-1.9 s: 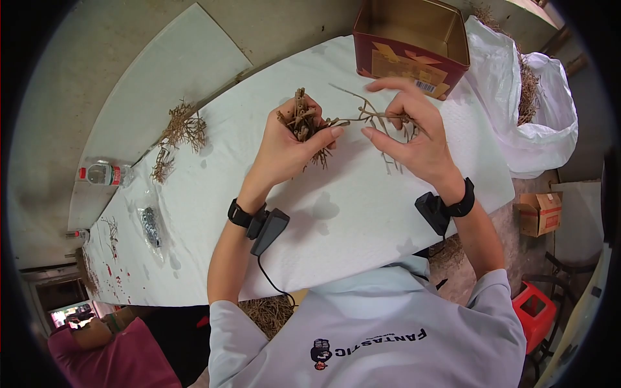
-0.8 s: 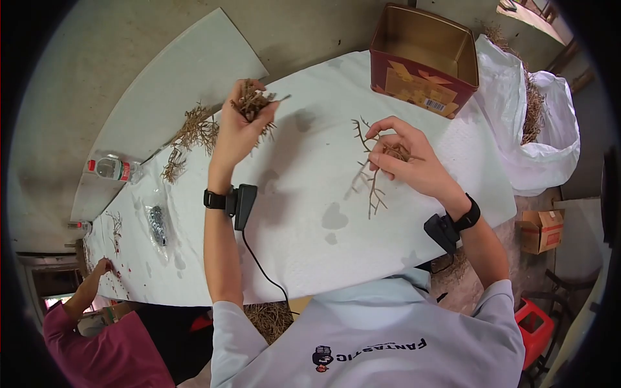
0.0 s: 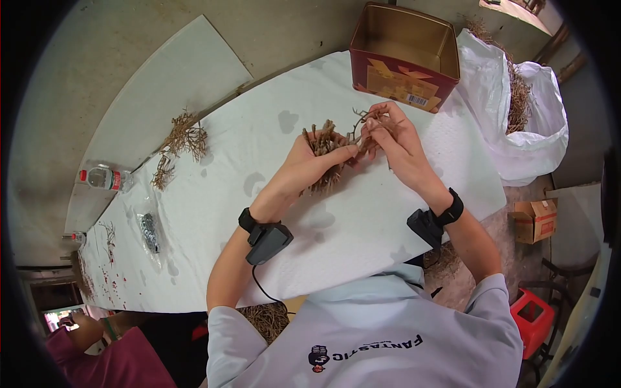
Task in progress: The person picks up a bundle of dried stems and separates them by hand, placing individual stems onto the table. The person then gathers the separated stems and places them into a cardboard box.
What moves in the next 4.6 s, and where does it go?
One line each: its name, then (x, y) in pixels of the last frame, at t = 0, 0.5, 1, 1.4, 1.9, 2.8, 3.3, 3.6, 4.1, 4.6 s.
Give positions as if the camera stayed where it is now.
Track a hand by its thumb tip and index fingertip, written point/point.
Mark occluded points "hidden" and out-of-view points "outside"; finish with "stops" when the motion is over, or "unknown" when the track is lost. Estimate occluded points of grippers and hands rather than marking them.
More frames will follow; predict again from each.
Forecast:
bundle of short dried stems: (325, 150) (327, 156) (325, 147) (318, 141) (315, 140) (316, 138) (302, 139) (298, 135) (215, 115) (272, 125)
small forked dried twig: (375, 131) (373, 134) (367, 138) (370, 128) (376, 127) (386, 130) (372, 145) (363, 155) (389, 198) (507, 232)
left hand: (355, 152)/(348, 152) (307, 110)/(352, 137) (353, 141)/(345, 135) (345, 143)/(335, 126) (342, 137)/(330, 121) (343, 141)/(336, 118) (319, 148)/(322, 125) (287, 145)/(304, 123) (230, 115)/(229, 100) (287, 135)/(288, 122)
right hand: (368, 128)/(365, 119) (362, 143)/(363, 124) (364, 139)/(363, 125) (376, 125)/(372, 122) (375, 124)/(363, 123) (371, 139)/(375, 134) (377, 146)/(373, 142) (372, 159)/(359, 142) (409, 215)/(399, 200) (531, 226)/(519, 224)

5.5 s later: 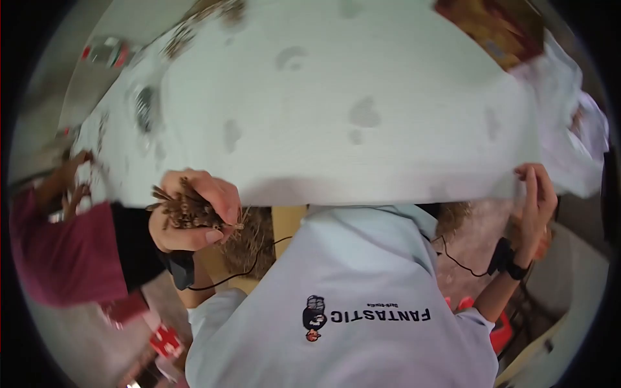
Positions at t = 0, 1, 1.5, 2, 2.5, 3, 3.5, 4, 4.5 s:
large branching dried stalk: (202, 21) (202, 21) (202, 21) (219, 4) outside (362, 32) (380, 34) (381, 34) (395, 53)
left hand: (214, 247)/(221, 216) (273, 213)/(260, 195) (260, 230)/(253, 210) (200, 1)/outside outside outside outside outside outside
right hand: (529, 171)/(522, 171) (508, 138)/(509, 148) (482, 132)/(487, 133) (468, 124)/(473, 129) (453, 54)/(469, 6) (413, 44)/(419, 42) (427, 31)/(433, 36) (438, 42)/(443, 45) (439, 17)/outside

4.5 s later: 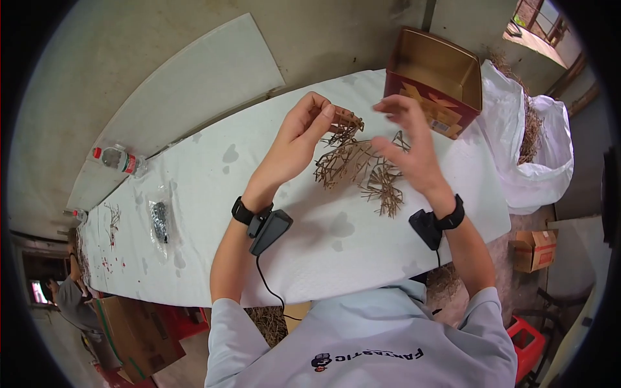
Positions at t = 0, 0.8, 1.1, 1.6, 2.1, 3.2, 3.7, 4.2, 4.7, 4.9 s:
large branching dried stalk: (357, 160) (372, 169) (372, 170) (373, 177) (373, 186) (372, 164) (377, 187) (373, 190) (388, 185) (382, 173)
bundle of short dried stems: hidden hidden hidden (327, 136) hidden (319, 132) (315, 138) (311, 144) (199, 107) (231, 100)
left hand: (336, 109)/(336, 115) (334, 140)/(325, 124) (340, 138)/(329, 124) (344, 137)/(324, 149) (233, 100)/(231, 119) (339, 139)/(315, 137) (344, 145)/(335, 149) (320, 125)/(302, 141) (211, 95)/(209, 114) (246, 93)/(239, 116)
right hand: (374, 139)/(383, 111) (361, 160)/(364, 148) (366, 158)/(369, 147) (355, 167)/(360, 158) (355, 176)/(354, 170) (365, 152)/(359, 129) (353, 166)/(357, 172) (352, 180)/(343, 176) (378, 164)/(367, 161) (378, 138)/(367, 141)

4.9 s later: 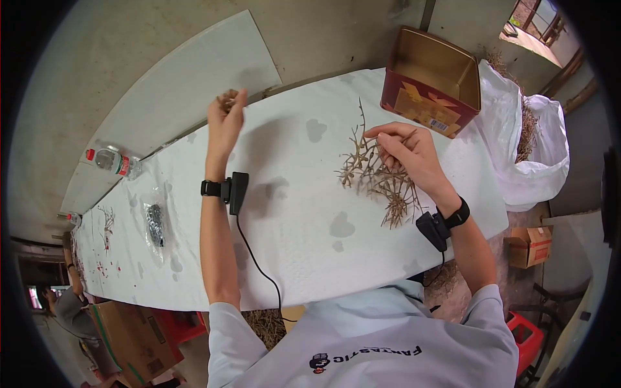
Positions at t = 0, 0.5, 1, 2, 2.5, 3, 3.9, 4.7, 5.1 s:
large branching dried stalk: (381, 172) (381, 168) (381, 171) (379, 176) (382, 169) (390, 171) (403, 176) (390, 171) (394, 173)
bundle of short dried stems: (228, 99) (313, 129) (315, 129) (226, 105) (311, 128) (358, 152) (331, 150) (275, 112) (333, 136)
left hand: (244, 91)/(236, 115) (348, 155)/(312, 152) (343, 153)/(314, 145) (237, 93)/(234, 110) (343, 139)/(342, 136) (387, 164)/(383, 156) (345, 158)/(342, 163) (291, 110)/(291, 115) (346, 153)/(341, 151)
right hand: (379, 137)/(368, 140) (381, 133)/(375, 138) (377, 142)/(370, 142) (380, 158)/(378, 169) (384, 145)/(375, 153) (388, 143)/(390, 137) (387, 160)/(403, 160) (384, 156)/(407, 156) (385, 150)/(403, 155)

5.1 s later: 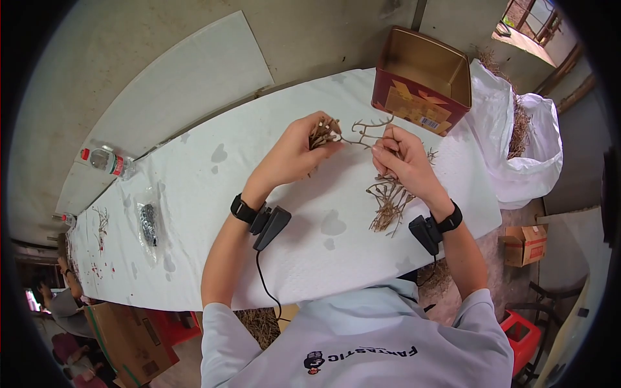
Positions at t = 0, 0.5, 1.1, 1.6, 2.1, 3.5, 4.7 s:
large branching dried stalk: (384, 170) (387, 173) (385, 161) (384, 173) (384, 184) (383, 189) (389, 172)
bundle of short dried stems: (323, 134) (234, 110) (330, 140) (329, 141) (344, 157) (352, 155) (329, 141)
left hand: (336, 151)/(331, 148) (249, 104)/(245, 116) (362, 160)/(342, 160) (358, 164)/(337, 159) (349, 173)/(343, 161) (352, 173)/(349, 152) (354, 179)/(335, 165)
right hand: (374, 147)/(393, 152) (382, 138)/(391, 143) (394, 134)/(398, 124) (373, 164)/(397, 156) (367, 179)/(389, 169) (360, 182)/(359, 182) (365, 154)/(366, 153)

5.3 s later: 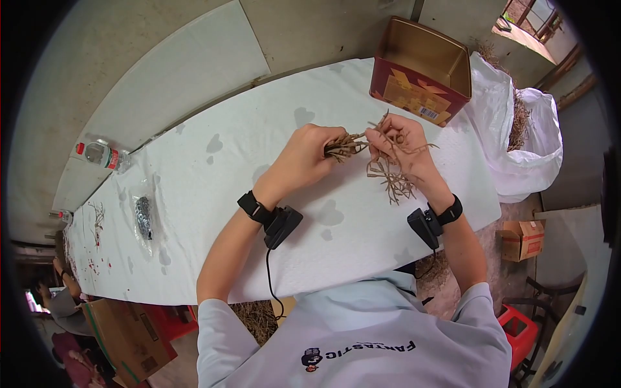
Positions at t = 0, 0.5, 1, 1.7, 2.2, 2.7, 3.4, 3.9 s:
large branching dried stalk: (390, 160) (379, 182) (384, 140) (380, 156) (389, 157) (376, 121) (380, 128) (402, 145)
bundle of short dried stems: (343, 146) (320, 121) (267, 95) (327, 129) (237, 99) (357, 145) (321, 135) (228, 107)
left hand: (329, 158)/(334, 149) (294, 121)/(308, 110) (296, 95)/(289, 103) (342, 141)/(331, 133) (261, 99)/(248, 92) (382, 165)/(368, 155) (338, 146)/(335, 145) (236, 106)/(237, 106)
right hand: (365, 133)/(373, 140) (360, 166)/(370, 170) (382, 113)/(383, 115) (362, 145)/(374, 139) (380, 126)/(386, 129) (388, 123)/(373, 120) (389, 122)/(380, 145) (416, 138)/(412, 165)

